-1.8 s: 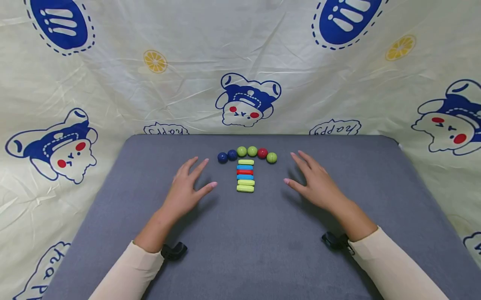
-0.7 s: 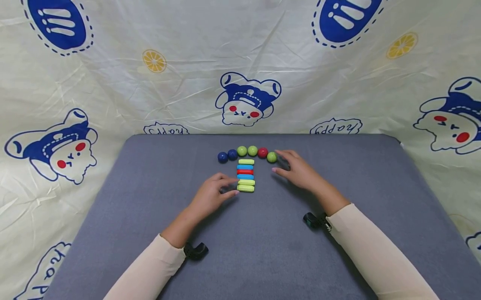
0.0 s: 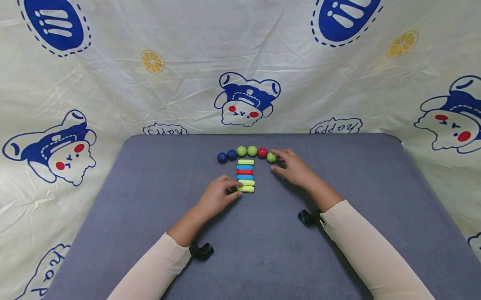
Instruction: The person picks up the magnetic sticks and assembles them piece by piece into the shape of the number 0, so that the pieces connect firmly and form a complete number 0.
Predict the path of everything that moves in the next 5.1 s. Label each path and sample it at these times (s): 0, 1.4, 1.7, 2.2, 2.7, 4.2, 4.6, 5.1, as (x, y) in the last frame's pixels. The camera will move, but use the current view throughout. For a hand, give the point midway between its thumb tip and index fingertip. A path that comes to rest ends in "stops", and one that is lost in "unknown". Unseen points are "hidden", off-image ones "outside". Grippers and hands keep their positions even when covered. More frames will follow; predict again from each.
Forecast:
lime green magnetic ball: (271, 157) (272, 179) (271, 182) (268, 188) (265, 191) stops
left hand: (251, 189) (250, 192) (251, 193) (252, 193) (252, 193) (245, 184) (236, 172) (230, 162)
right hand: (279, 158) (278, 178) (277, 182) (274, 188) (272, 191) stops

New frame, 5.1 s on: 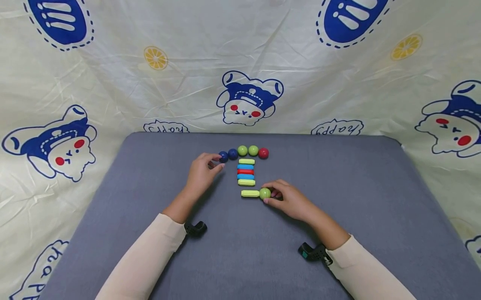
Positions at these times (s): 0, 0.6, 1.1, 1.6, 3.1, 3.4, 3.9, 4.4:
dark blue magnetic ball: (223, 157) (223, 156) (223, 156) (222, 159) (223, 176) (224, 180) (226, 188) (230, 192)
left hand: (231, 161) (231, 156) (234, 154) (233, 157) (234, 175) (235, 178) (237, 186) (241, 190)

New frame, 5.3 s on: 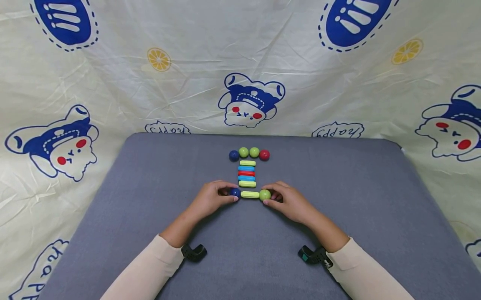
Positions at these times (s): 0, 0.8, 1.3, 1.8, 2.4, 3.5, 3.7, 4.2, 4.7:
lime green magnetic stick: (247, 183) (247, 183) (247, 183) (248, 184) (247, 186) (240, 180) (239, 180) (236, 186) (232, 196)
left hand: (246, 192) (247, 184) (251, 181) (251, 183) (251, 186) (245, 180) (244, 179) (242, 179) (243, 184)

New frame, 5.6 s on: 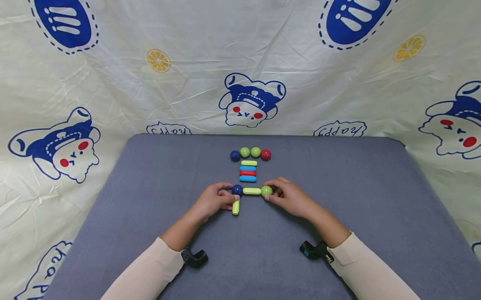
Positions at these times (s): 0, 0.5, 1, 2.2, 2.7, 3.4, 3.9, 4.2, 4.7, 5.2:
right hand: (272, 191) (272, 191) (273, 191) (277, 177) (279, 164) (277, 154) stops

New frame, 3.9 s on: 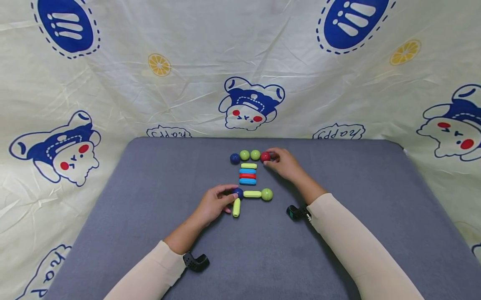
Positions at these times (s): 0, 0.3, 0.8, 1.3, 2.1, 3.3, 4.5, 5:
red magnetic ball: (265, 157) (265, 158) (268, 158) (267, 159) (259, 178) (241, 216) (237, 224) (237, 224)
right hand: (274, 156) (274, 157) (277, 157) (275, 160) (266, 179) (249, 217) (245, 221) (245, 221)

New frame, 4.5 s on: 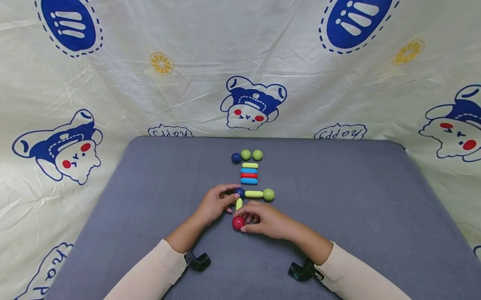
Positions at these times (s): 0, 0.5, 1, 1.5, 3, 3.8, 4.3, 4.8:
light blue magnetic stick: (249, 181) (249, 181) (249, 181) (249, 181) (250, 182) (245, 183) (236, 179) (229, 183)
left hand: (248, 190) (248, 191) (248, 191) (248, 191) (253, 179) (248, 182) (240, 176) (237, 172)
right hand: (246, 221) (246, 220) (257, 202) (269, 190) (269, 194) (268, 197) (268, 196) (268, 192)

